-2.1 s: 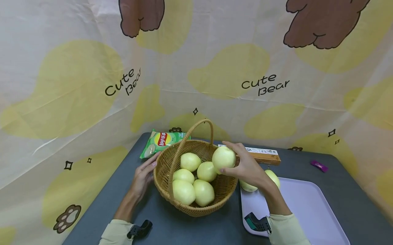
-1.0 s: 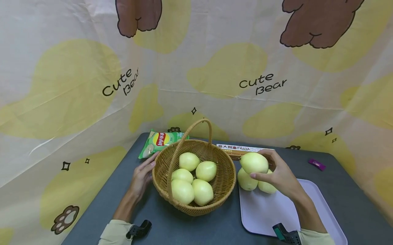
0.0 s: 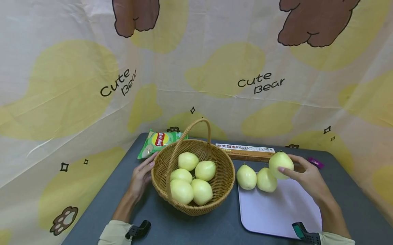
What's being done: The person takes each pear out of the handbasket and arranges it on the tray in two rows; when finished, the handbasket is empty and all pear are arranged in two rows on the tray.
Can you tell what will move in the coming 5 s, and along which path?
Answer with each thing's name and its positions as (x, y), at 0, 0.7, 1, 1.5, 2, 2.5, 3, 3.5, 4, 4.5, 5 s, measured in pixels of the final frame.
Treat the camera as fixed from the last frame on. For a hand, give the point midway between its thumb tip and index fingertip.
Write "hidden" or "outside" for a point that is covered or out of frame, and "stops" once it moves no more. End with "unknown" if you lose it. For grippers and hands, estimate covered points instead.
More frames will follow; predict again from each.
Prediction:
pale yellow pear: (281, 165) (288, 173) (288, 178) stops
right hand: (281, 162) (290, 168) (290, 172) (288, 174) (287, 176) (287, 178) (288, 178) (293, 172) (290, 164) (273, 162) (250, 165)

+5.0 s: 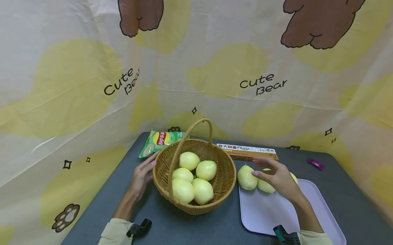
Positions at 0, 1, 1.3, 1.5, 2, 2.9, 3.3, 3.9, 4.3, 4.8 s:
right hand: (251, 166) (217, 156) (209, 155) (204, 154) (196, 150) (182, 166) (179, 173) (175, 182) (177, 187) (176, 188)

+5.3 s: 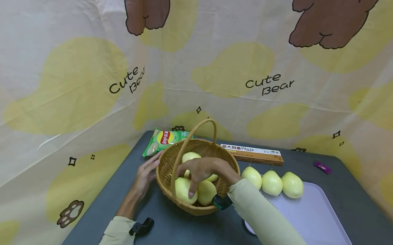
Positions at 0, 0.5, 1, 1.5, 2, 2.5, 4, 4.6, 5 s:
pale yellow pear: (186, 191) (186, 186) (191, 179) (197, 174) (212, 169) (229, 169) (296, 172) (314, 175) (317, 181)
right hand: (180, 188) (181, 182) (187, 175) (194, 169) (208, 165) (224, 164) (295, 166) (313, 171) (316, 175)

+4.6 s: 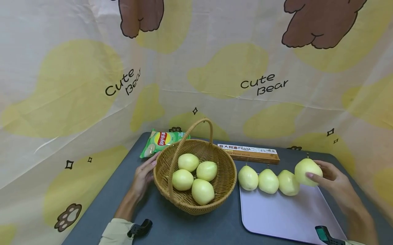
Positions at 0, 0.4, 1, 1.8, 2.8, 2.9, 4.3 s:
pale yellow pear: (308, 173) (312, 178) (311, 186) stops
right hand: (308, 168) (311, 172) (312, 180) (309, 179) (315, 170) (315, 169) (263, 165)

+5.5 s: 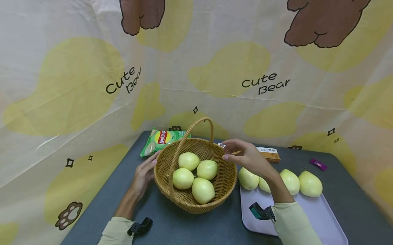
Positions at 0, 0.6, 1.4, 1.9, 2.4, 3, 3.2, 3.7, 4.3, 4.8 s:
pale yellow pear: (189, 161) (189, 161) (189, 161) (189, 161) (189, 161) (188, 162) (188, 162) (189, 162) (190, 159) (191, 152)
right hand: (221, 151) (203, 146) (193, 145) (189, 148) (189, 152) (184, 159) (183, 161) (183, 162) (183, 160) (187, 153)

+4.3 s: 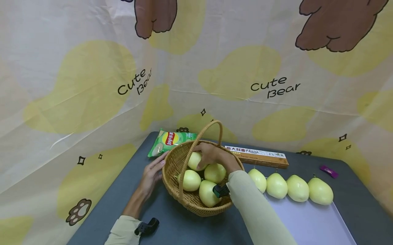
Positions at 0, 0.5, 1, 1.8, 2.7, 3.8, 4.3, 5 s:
pale yellow pear: (197, 161) (199, 154) (202, 152) (213, 160) (242, 169) (261, 187) (262, 197) (263, 208)
right hand: (190, 161) (194, 154) (197, 152) (209, 160) (237, 168) (258, 183) (259, 191) (261, 201)

